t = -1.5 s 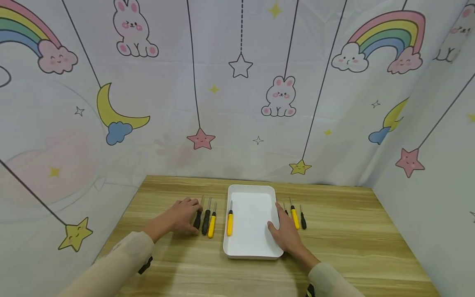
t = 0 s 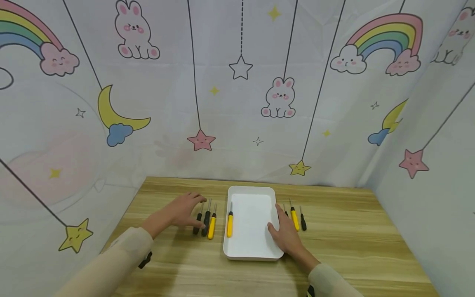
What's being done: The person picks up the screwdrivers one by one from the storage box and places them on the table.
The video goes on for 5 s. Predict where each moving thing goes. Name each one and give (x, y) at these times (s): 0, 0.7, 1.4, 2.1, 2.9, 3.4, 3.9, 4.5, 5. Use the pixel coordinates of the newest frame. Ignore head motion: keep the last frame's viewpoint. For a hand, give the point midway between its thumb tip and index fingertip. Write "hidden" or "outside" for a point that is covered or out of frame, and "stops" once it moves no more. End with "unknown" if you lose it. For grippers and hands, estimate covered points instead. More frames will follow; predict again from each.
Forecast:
left hand: (203, 211) (208, 204) (213, 207) (216, 209) (225, 212) (229, 216) (230, 219) (231, 223) (231, 224)

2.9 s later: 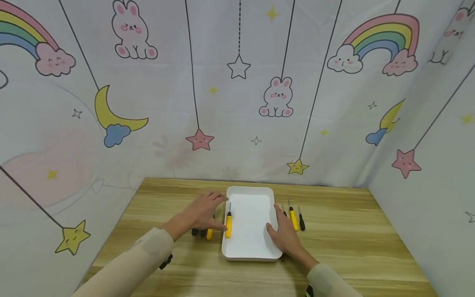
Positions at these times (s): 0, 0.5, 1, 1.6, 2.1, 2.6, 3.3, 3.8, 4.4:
left hand: (224, 212) (228, 216) (229, 219) (230, 223) (230, 224) (230, 224) (230, 222) (232, 221) (231, 214)

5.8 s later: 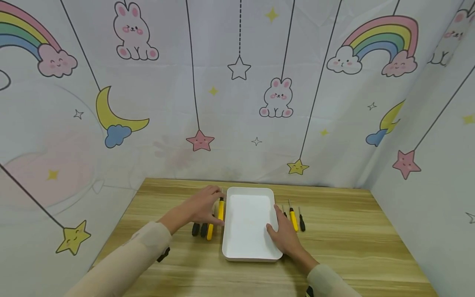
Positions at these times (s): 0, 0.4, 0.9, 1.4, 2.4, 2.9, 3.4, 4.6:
yellow-handled screwdriver: (221, 208) (217, 208) (213, 208) (208, 207) (200, 205) (195, 205) (192, 209) hidden
left hand: (221, 208) (217, 208) (213, 208) (209, 207) (200, 206) (195, 206) (192, 209) unknown

